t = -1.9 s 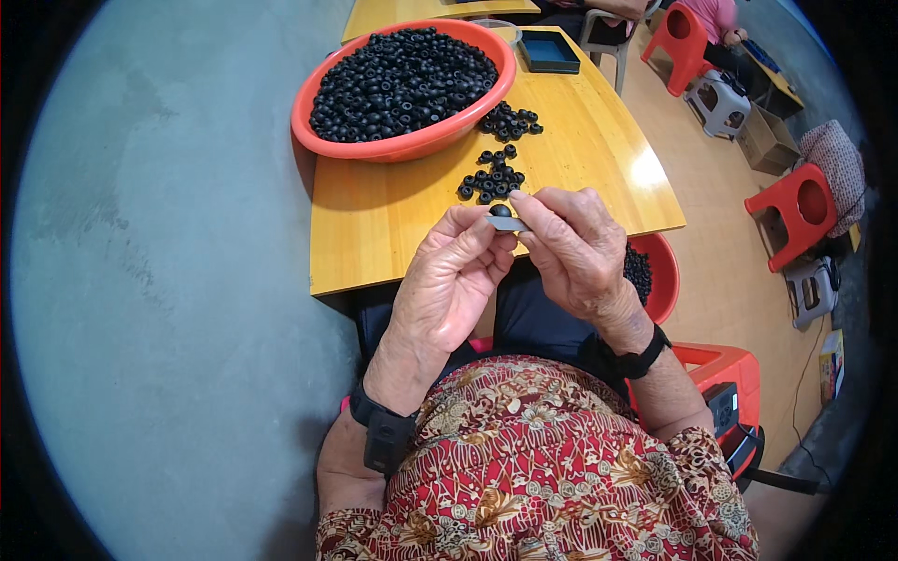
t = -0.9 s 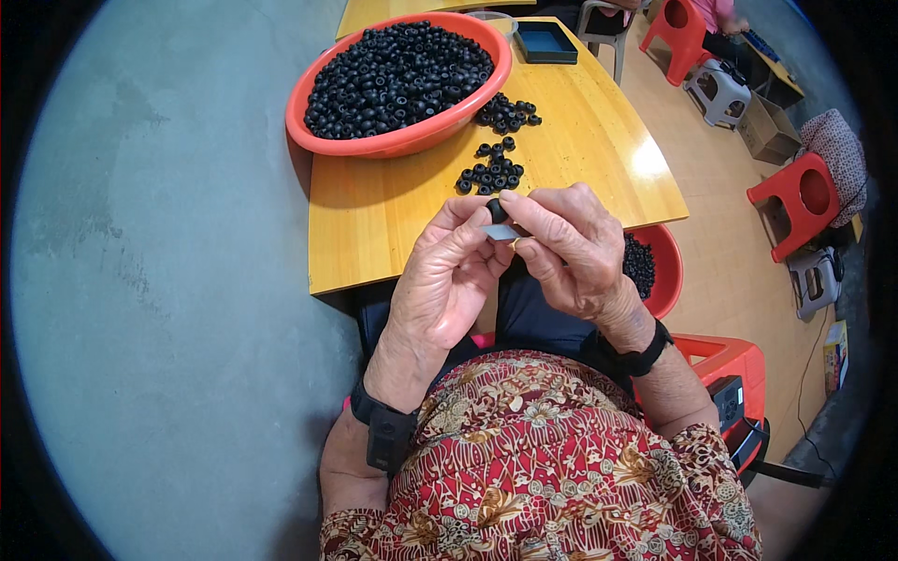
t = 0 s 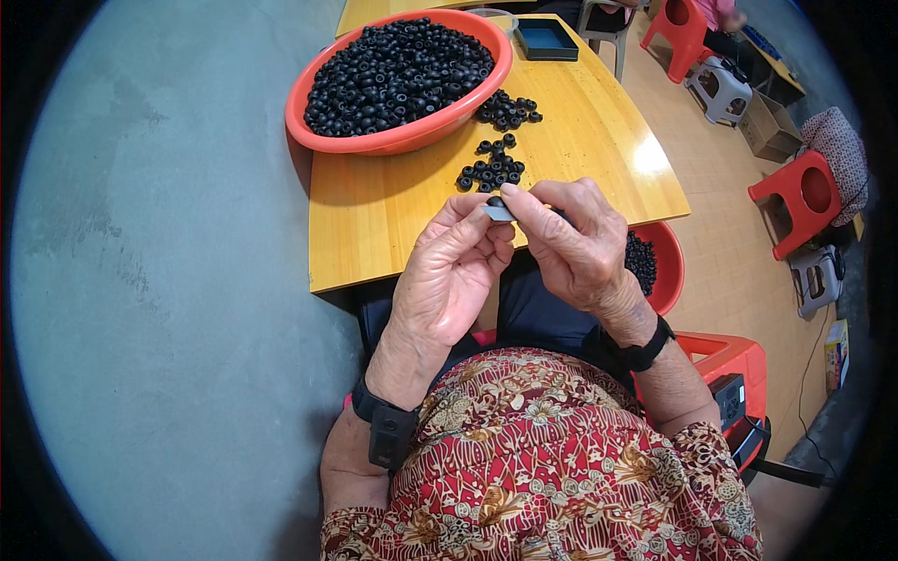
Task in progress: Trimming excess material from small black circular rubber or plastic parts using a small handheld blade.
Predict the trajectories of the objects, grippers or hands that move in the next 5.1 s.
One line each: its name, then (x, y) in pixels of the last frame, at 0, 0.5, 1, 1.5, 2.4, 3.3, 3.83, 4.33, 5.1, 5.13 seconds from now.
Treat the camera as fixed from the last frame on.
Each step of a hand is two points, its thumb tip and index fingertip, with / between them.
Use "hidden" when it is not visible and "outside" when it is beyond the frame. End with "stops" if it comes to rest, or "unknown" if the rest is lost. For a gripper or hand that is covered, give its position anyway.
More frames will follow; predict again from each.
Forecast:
small blue-handled knife: (522, 215) (522, 212) (525, 199) (529, 216) (722, 160) (592, 154) (589, 168) stops
small black round part: (497, 205) (497, 208) (514, 223) (498, 208) hidden hidden hidden hidden hidden hidden
left hand: (474, 211)/(476, 199) (469, 214)/(480, 199) (487, 224)/(493, 211) (482, 213)/(479, 206) (495, 217)/(503, 209) (455, 188)/(454, 182) (464, 200)/(457, 188) (468, 203)/(465, 192) (458, 195)/(458, 183) (458, 195)/(457, 183)
right hand: (535, 228)/(512, 188) (538, 223)/(512, 186) (534, 208)/(514, 179) (515, 218)/(519, 199) (714, 155)/(720, 149) (593, 157)/(587, 158) (591, 172)/(587, 173) (593, 179)/(591, 179) stops

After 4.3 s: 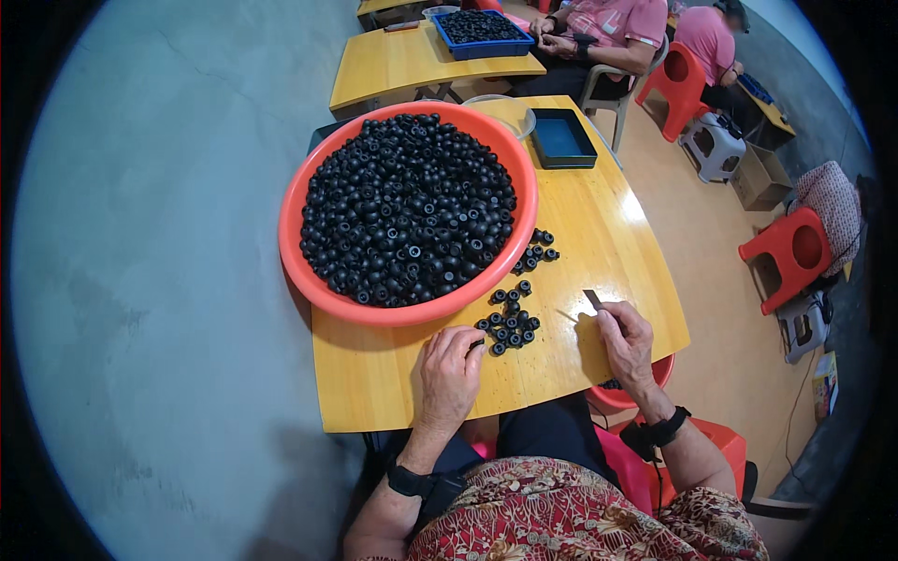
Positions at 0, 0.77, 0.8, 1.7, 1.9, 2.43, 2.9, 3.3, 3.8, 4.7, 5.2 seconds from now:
small blue-handled knife: (600, 310) (603, 308) (602, 308) (604, 309) (605, 307) (604, 308) (598, 316) (593, 321) (593, 304) (583, 338) (553, 415)
small black round part: (477, 344) (474, 336) (474, 336) (471, 334) (474, 331) (473, 333) (469, 332) (469, 333) (466, 327) (512, 400) (521, 442)
left hand: (480, 348)/(478, 338) (471, 343)/(471, 331) (470, 343)/(470, 331) (471, 342)/(469, 332) (473, 341)/(471, 331) (470, 343)/(469, 333) (459, 343)/(457, 334) (456, 342)/(454, 335) (452, 329)/(455, 323) (492, 392)/(494, 370) (509, 430)/(507, 406)
right hand: (602, 316)/(600, 313) (604, 316)/(602, 313) (604, 316)/(602, 313) (605, 317)/(603, 315) (607, 315)/(605, 314) (606, 316)/(604, 316) (600, 321)/(598, 319) (597, 327)/(594, 324) (594, 318)/(593, 315) (584, 351)/(576, 338) (539, 427)/(539, 415)

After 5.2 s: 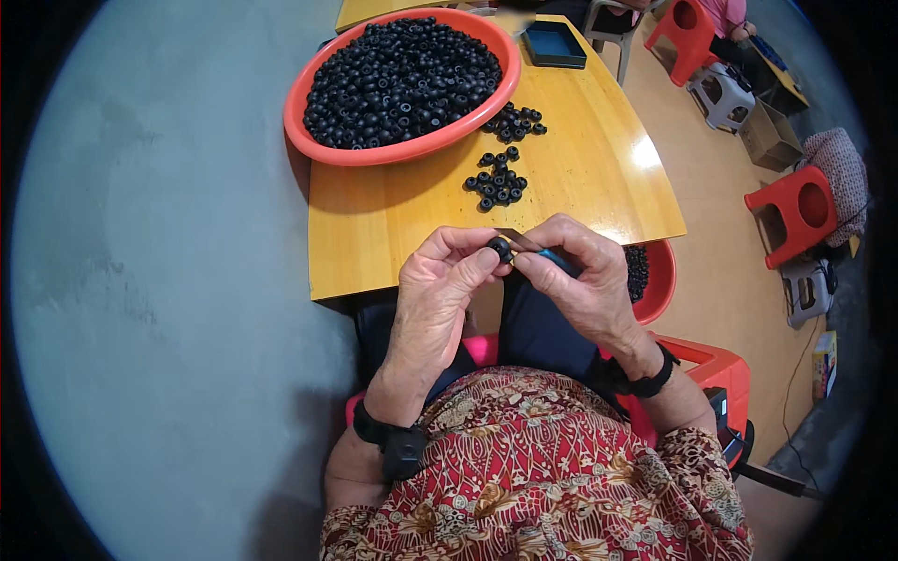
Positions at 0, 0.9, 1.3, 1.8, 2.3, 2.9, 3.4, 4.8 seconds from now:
small blue-handled knife: (537, 248) (540, 268) (531, 290) (525, 280) (522, 281) (519, 249) (540, 264) (523, 282)
small black round part: (498, 250) (512, 261) (506, 271) (503, 271) (506, 278) (532, 313) (500, 277) (500, 274)
left hand: (489, 254)/(487, 232) (500, 267)/(505, 251) (494, 272)/(501, 258) (486, 275)/(493, 263) (485, 282)/(485, 278) (508, 304)/(508, 300) (480, 281)/(485, 274) (487, 288)/(485, 274)
right hand: (523, 262)/(522, 247) (521, 280)/(522, 252) (524, 290)/(522, 264) (527, 287)/(523, 259) (533, 293)/(523, 262) (537, 259)/(526, 233) (534, 274)/(535, 243) (523, 290)/(517, 256)

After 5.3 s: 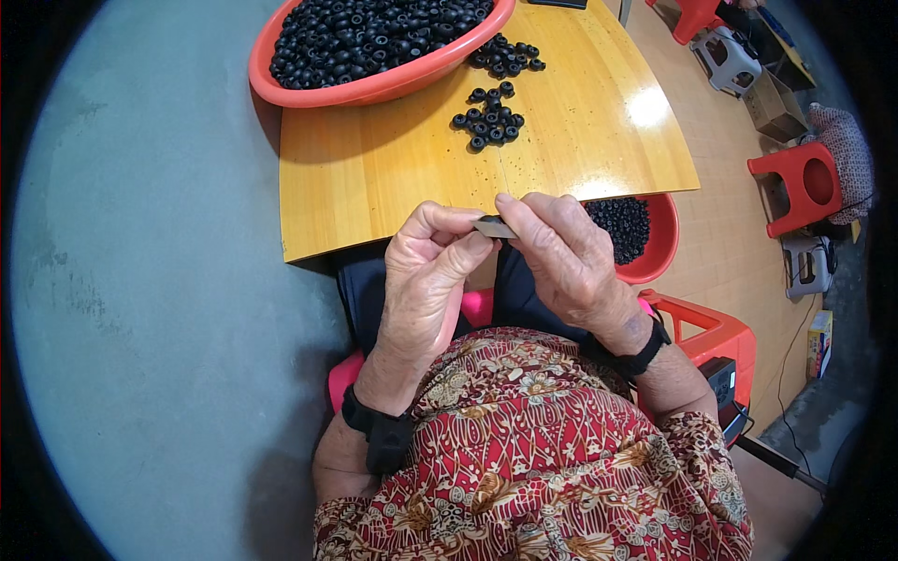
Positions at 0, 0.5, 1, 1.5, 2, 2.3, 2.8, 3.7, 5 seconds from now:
small blue-handled knife: (516, 233) (551, 179) (533, 243) (539, 240) (541, 221) (529, 230) (529, 226) (509, 222) (516, 245)
small black round part: (491, 224) (469, 222) (497, 225) (495, 226) (500, 224) (495, 228) (494, 224) (485, 228) (501, 228)
left hand: (476, 240)/(468, 222) (465, 234)/(457, 221) (473, 234)/(477, 221) (474, 237)/(475, 222) (471, 225)/(480, 212) (465, 226)/(475, 222) (470, 227)/(477, 218) (461, 227)/(464, 217) (473, 236)/(491, 218)
right hand: (525, 254)/(507, 198) (546, 189)/(542, 158) (507, 253)/(507, 207) (515, 251)/(516, 225) (513, 241)/(515, 217) (508, 246)/(507, 214) (513, 237)/(520, 203) (518, 242)/(518, 215) (514, 254)/(506, 218)

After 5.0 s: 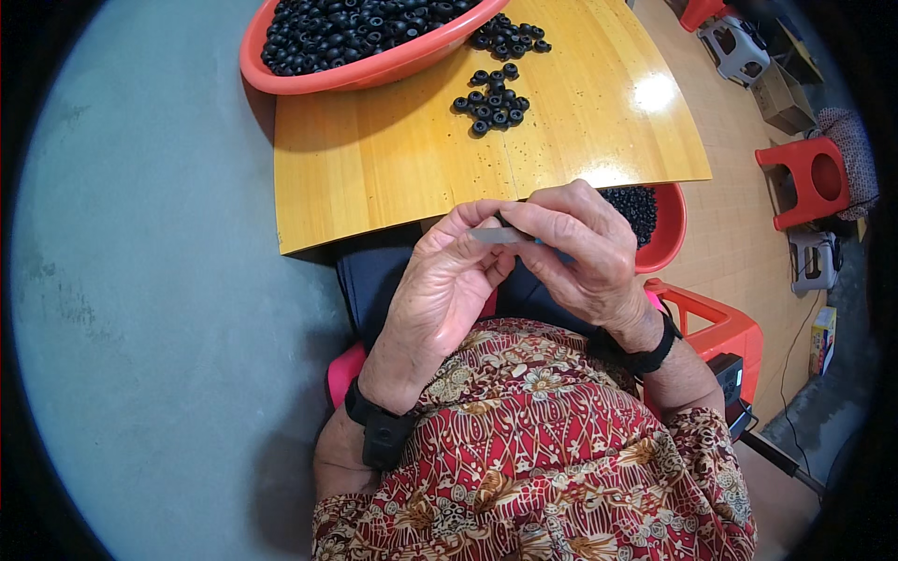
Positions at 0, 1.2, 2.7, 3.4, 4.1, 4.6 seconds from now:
small blue-handled knife: (522, 237) (519, 221) (516, 233) (514, 229) stops
small black round part: (505, 219) (494, 211) stops
left hand: (476, 227)/(495, 207) (465, 224)/(479, 204) (466, 224)/(475, 219) (465, 225)/(476, 204) (465, 221)/(468, 206) (472, 226)/(475, 210)

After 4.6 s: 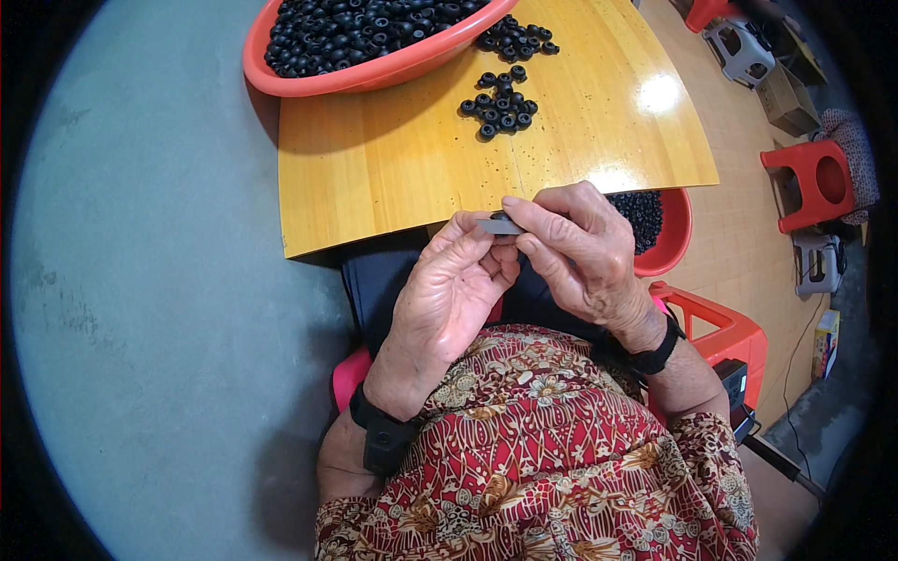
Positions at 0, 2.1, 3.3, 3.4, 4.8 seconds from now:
small blue-handled knife: (525, 229) (526, 232) (775, 165) (762, 169) (591, 162)
small black round part: (501, 220) (507, 223) (764, 172) (744, 166) hidden
small black round part: (469, 107) (469, 107) (469, 107) (469, 107) (530, 169)
left hand: (479, 231)/(483, 215) (482, 231)/(484, 223) (442, 109)/(441, 102) (443, 108)/(442, 102) (502, 162)/(511, 146)
right hand: (524, 243)/(517, 202) (517, 244)/(526, 220) (769, 156)/(773, 154) (757, 160)/(760, 159) (573, 186)/(571, 153)

